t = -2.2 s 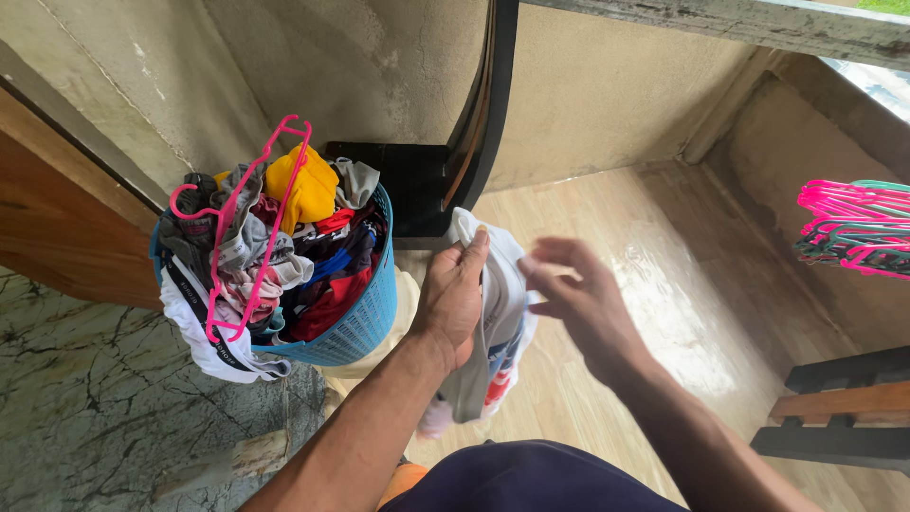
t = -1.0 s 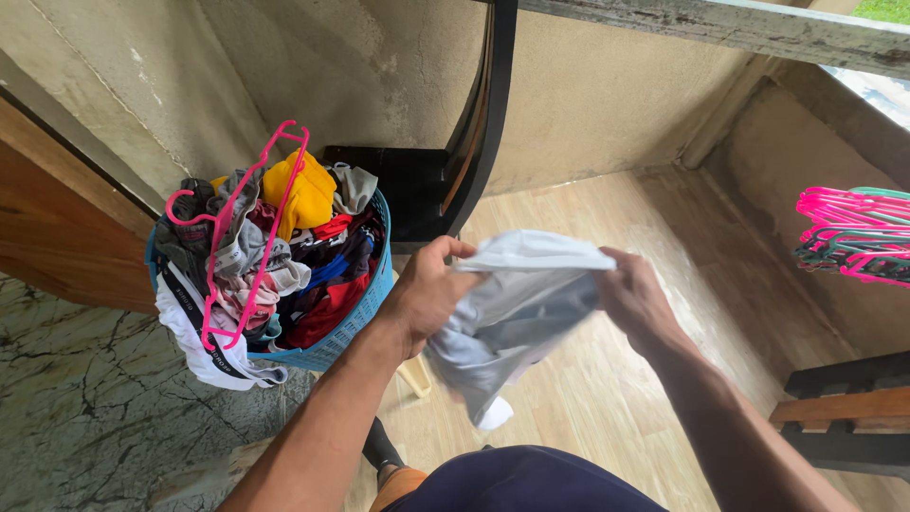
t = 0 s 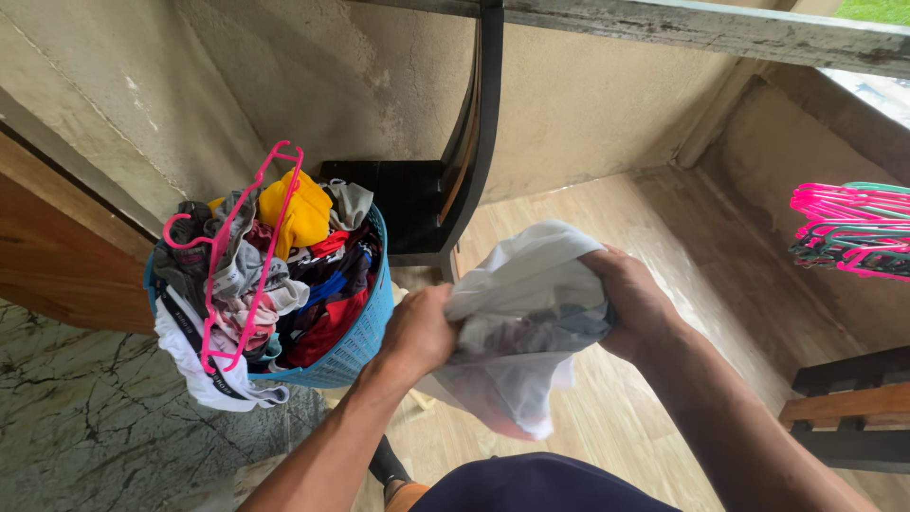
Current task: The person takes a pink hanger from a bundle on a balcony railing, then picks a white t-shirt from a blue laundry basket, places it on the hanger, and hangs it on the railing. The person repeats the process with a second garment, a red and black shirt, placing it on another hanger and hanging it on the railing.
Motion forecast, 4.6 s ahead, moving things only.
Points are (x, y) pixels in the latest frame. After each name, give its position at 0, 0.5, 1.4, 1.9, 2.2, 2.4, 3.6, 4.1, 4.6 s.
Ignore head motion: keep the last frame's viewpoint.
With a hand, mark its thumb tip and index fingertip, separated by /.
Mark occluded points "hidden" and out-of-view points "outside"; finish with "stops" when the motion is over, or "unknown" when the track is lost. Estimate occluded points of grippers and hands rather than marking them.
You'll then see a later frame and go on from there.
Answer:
white printed t-shirt: (523, 313) (511, 312) (512, 308) (507, 292) (518, 277) (513, 279) (466, 307) (500, 292) (539, 274)
left hand: (461, 321)/(458, 295) (481, 288)/(494, 278) (475, 325)/(467, 297) (466, 255)/(479, 243) (488, 294)/(469, 268) (432, 264)/(440, 264) (454, 210)/(482, 239) (505, 297)/(477, 287) (400, 263)/(411, 260)
right hand: (569, 254)/(549, 247) (557, 279)/(545, 283) (567, 269)/(547, 266) (541, 280)/(540, 283) (580, 233)/(545, 235) (552, 270)/(538, 253) (503, 289)/(481, 301) (534, 254)/(502, 270) (707, 215)/(686, 203)

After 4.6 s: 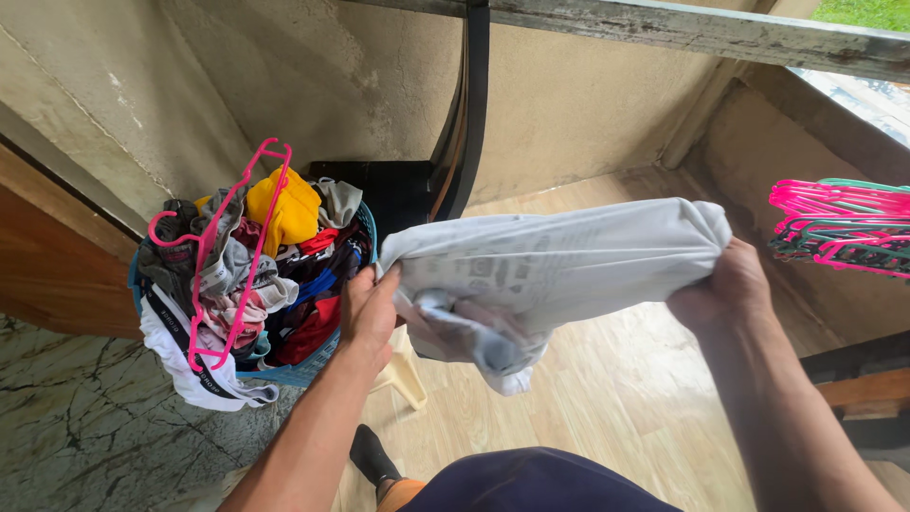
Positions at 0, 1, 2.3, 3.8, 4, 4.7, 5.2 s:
white printed t-shirt: (537, 273) (472, 275) (477, 300) (498, 312) (505, 285) (508, 269) (513, 307)
left hand: (400, 263)/(410, 260) (359, 220)/(365, 204) (441, 241)/(431, 224) (483, 259)/(465, 210) (432, 245)/(436, 226) (494, 291)/(479, 225) (481, 257)/(506, 267)
right hand: (702, 214)/(681, 203) (627, 264)/(616, 254) (534, 277)/(521, 272) (552, 259)/(529, 271) (649, 217)/(629, 224) (543, 214)/(524, 192) (533, 242)/(545, 227)

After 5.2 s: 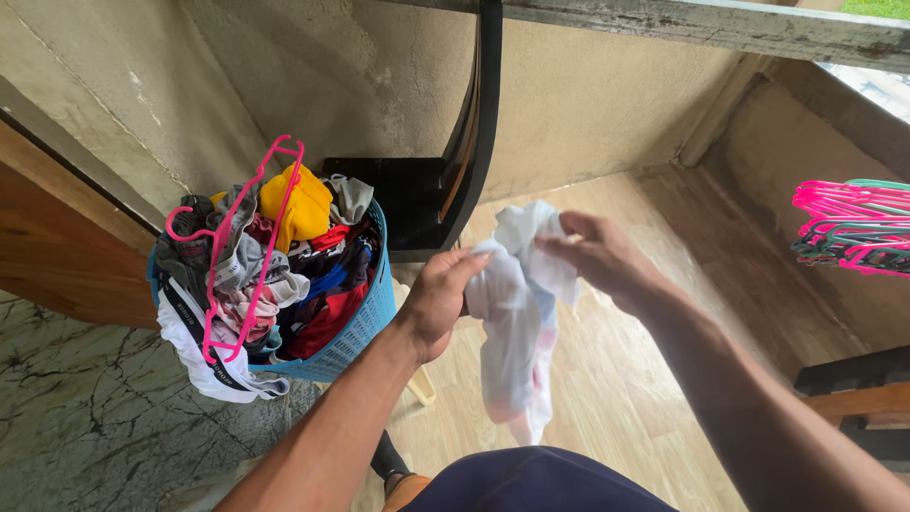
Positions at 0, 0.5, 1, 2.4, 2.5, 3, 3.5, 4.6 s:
white printed t-shirt: (518, 306) (486, 298) (516, 296) (468, 322) (458, 319) (400, 276) (311, 310) (243, 317)
left hand: (485, 255)/(510, 265) (502, 233)/(508, 204) (523, 242)/(539, 212) (402, 244)/(432, 266) (407, 275)/(413, 276) (324, 284)/(351, 288) (236, 258)/(266, 252) (207, 267)/(230, 269)
right hand: (538, 240)/(549, 224) (528, 299)/(510, 292) (517, 262)/(496, 273) (455, 236)/(454, 243) (447, 220)/(440, 229) (426, 170)/(428, 177) (360, 254)/(354, 222) (259, 198)/(251, 194)

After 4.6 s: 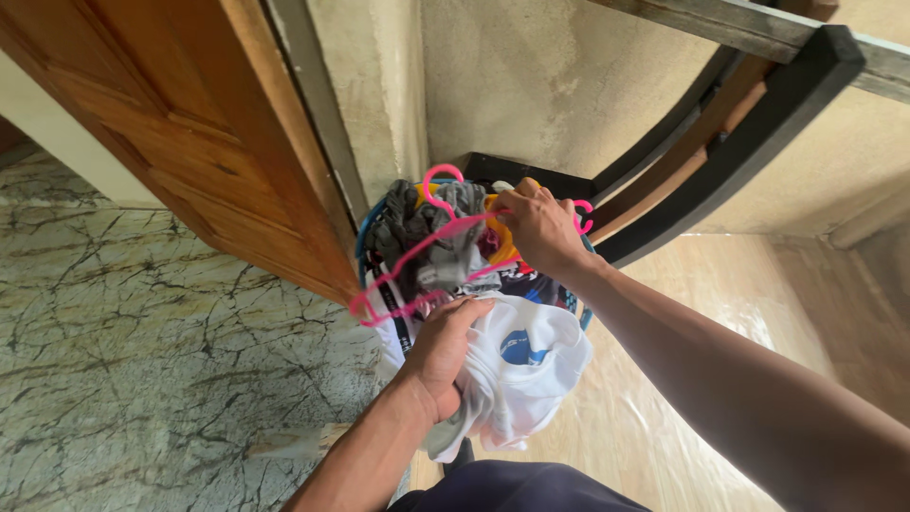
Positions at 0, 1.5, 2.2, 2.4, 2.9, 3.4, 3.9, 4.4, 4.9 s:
white printed t-shirt: (515, 367) (811, 440) outside (854, 457) (843, 458) outside (866, 503) outside outside
pink plastic hanger: (466, 249) outside outside (902, 390) outside outside outside outside outside
left hand: (489, 301)/(504, 306) (850, 354)/(839, 375) outside outside (909, 315)/(872, 303) (885, 367)/(829, 364) outside/(876, 355) outside/(886, 387) outside/(883, 336)
right hand: (505, 219)/(495, 211) outside outside outside outside outside outside outside outside

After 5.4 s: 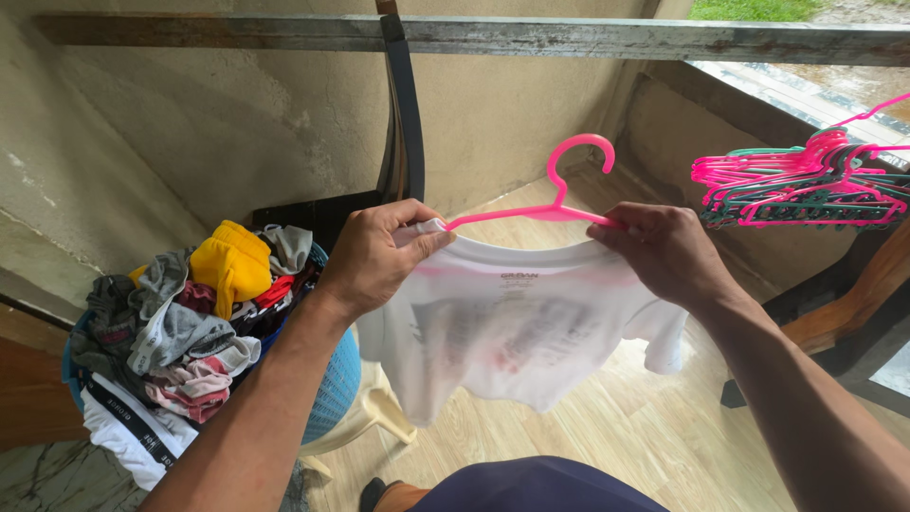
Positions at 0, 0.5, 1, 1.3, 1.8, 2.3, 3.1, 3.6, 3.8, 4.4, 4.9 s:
white printed t-shirt: (515, 324) (515, 318) (515, 318) (525, 326) (508, 303) (506, 309) (499, 299) (501, 314) (503, 312) (506, 309) (512, 312)
pink plastic hanger: (547, 228) (561, 231) (558, 233) (549, 241) (521, 212) (525, 219) (507, 215) (529, 223) (539, 218) (542, 228) (517, 225)
left hand: (449, 236)/(443, 234) (392, 246)/(398, 240) (390, 236)/(408, 229) (466, 245)/(457, 225) (442, 209)/(434, 211) (449, 218)/(439, 220) (431, 217)/(425, 221) (444, 240)/(422, 218) (397, 269)/(382, 255) (374, 247)/(372, 214) (514, 215)/(498, 202)
right hand: (595, 235)/(600, 232) (611, 237)/(609, 228) (604, 244)/(602, 236) (597, 247)/(594, 238) (668, 225)/(658, 219) (658, 238)/(654, 229) (654, 244)/(664, 208) (579, 223)/(580, 212) (590, 218)/(592, 210) (589, 240)/(584, 229) (571, 229)/(567, 221)

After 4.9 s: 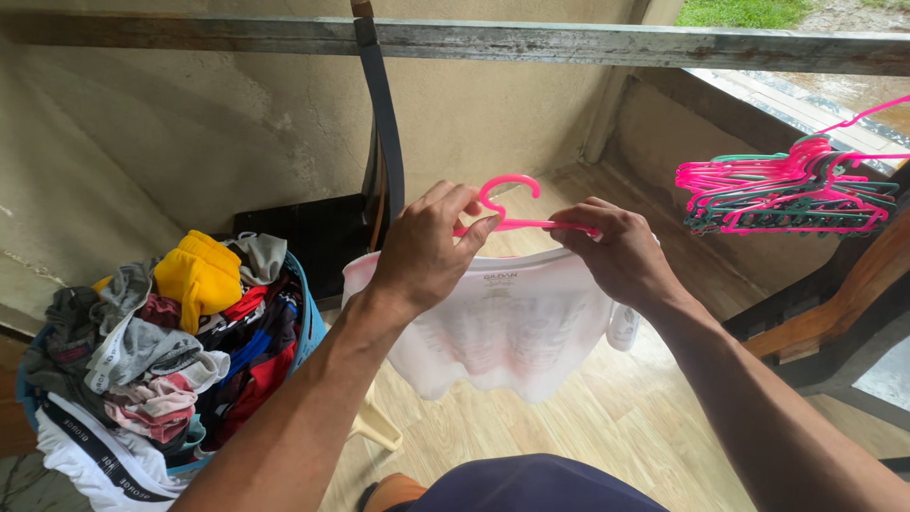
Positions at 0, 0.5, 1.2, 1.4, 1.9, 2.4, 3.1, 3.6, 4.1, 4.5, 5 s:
white printed t-shirt: (498, 320) (485, 306) (476, 213) (474, 188) (489, 144) (508, 116) (525, 105) (543, 108) (533, 106) (516, 116) (489, 121)
pink plastic hanger: (502, 230) (505, 206) (494, 140) (491, 118) (509, 71) (541, 32) (552, 32) (532, 36) (520, 35) (493, 42) (455, 45)
left hand: (498, 221)/(482, 207) (510, 174)/(488, 193) (492, 105)/(479, 130) (491, 81)/(475, 106) (503, 11)/(496, 54) outside outside outside/(538, 9) outside/(520, 20) outside/(486, 23) outside/(444, 25)
right hand: (557, 234)/(554, 225) (557, 209)/(560, 198) (534, 141)/(547, 117) (535, 114)/(543, 101) (549, 76)/(550, 70) (561, 60)/(559, 58) (559, 64)/(550, 64) (559, 57)/(557, 52) (552, 36)/(544, 27) (524, 36)/(519, 32) (486, 41)/(487, 40)

